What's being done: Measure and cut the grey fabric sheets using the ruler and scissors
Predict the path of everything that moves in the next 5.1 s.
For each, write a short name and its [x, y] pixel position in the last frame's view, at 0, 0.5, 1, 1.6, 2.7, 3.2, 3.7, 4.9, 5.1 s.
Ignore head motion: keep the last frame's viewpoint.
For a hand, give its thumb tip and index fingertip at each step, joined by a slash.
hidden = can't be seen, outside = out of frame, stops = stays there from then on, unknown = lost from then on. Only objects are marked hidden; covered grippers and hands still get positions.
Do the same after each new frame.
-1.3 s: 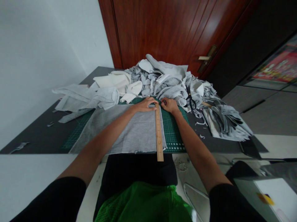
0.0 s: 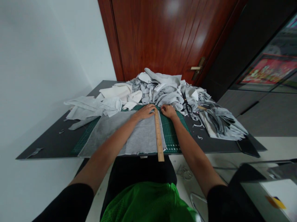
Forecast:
left hand: [153, 113]/[157, 110] [155, 115]/[154, 115] [153, 126]/[154, 122] [160, 137]/[162, 131] [159, 139]/[162, 132] [159, 139]/[162, 132] [160, 139]/[162, 132] [156, 140]/[161, 132] [160, 140]/[160, 131]
right hand: [162, 109]/[161, 109] [159, 109]/[157, 109] [158, 110]/[155, 110] [191, 96]/[190, 95] [157, 110]/[158, 107] [175, 96]/[172, 99] [194, 105]/[197, 102] [160, 113]/[155, 109] [159, 112]/[155, 109]

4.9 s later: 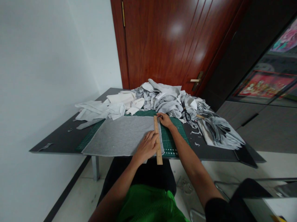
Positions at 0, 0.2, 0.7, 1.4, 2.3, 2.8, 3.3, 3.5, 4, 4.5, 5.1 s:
pink tailor's chalk: hidden hidden [162, 116] [162, 116] [163, 117] [159, 117] [157, 118] stops
right hand: [160, 118]/[155, 115] [160, 118]/[156, 114] [161, 115]/[162, 114] [162, 116]/[163, 117] [160, 119]/[162, 115] [158, 117]/[160, 118] stops

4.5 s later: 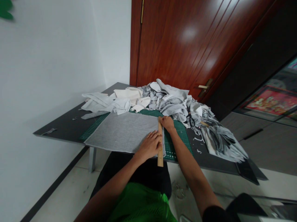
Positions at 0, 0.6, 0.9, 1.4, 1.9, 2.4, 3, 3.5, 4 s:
pink tailor's chalk: [162, 120] [162, 120] [162, 120] [162, 121] [162, 123] [162, 122] [162, 124] stops
right hand: [162, 118]/[163, 120] [162, 119]/[163, 121] [162, 119]/[163, 121] [162, 120]/[163, 122] [162, 121]/[162, 123] [162, 123]/[162, 125] [162, 123]/[162, 126] stops

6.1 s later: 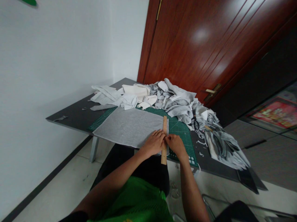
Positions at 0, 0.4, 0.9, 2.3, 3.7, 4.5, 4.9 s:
pink tailor's chalk: [167, 138] [166, 143] [166, 151] [168, 137] [172, 137] [169, 119] [170, 120]
right hand: [167, 137]/[166, 141] [166, 142]/[167, 147] [168, 150]/[167, 155] [169, 136]/[168, 140] [172, 137]/[172, 145] [170, 118]/[168, 123] [169, 119]/[168, 122]

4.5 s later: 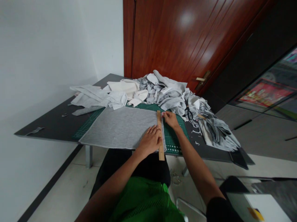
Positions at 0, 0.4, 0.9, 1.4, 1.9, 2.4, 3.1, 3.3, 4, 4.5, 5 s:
pink tailor's chalk: [162, 114] [163, 114] [169, 116] [165, 117] [169, 116] stops
black tailor's scissors: [188, 111] [188, 111] [188, 111] [188, 111] [188, 111] [188, 111] [188, 111] [188, 111] [188, 111] [223, 99] outside
right hand: [163, 113]/[162, 118] [163, 114]/[162, 117] [169, 114]/[168, 117] [164, 118]/[165, 118] [169, 116]/[168, 115] [185, 119]/[187, 115] [188, 117]/[191, 113] [189, 117]/[191, 115] [187, 110]/[190, 109] [226, 108]/[234, 104] outside

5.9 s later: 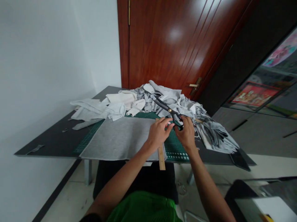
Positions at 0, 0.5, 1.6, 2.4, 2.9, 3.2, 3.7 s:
wooden ruler: [161, 149] [161, 149] [161, 149] [161, 149] [161, 149] [161, 149] [164, 142]
black tailor's scissors: [170, 111] [168, 114] [174, 117] [193, 124] [197, 124] [198, 124] [209, 129]
left hand: [173, 124]/[173, 120] [166, 121]/[167, 124] [127, 106]/[127, 107] [149, 95]/[147, 110] unknown
right hand: [178, 125]/[178, 117] [174, 127]/[174, 119] [179, 129]/[180, 122] [192, 135]/[196, 131] [194, 135]/[199, 133] [194, 135]/[199, 133] [200, 137]/[199, 141]

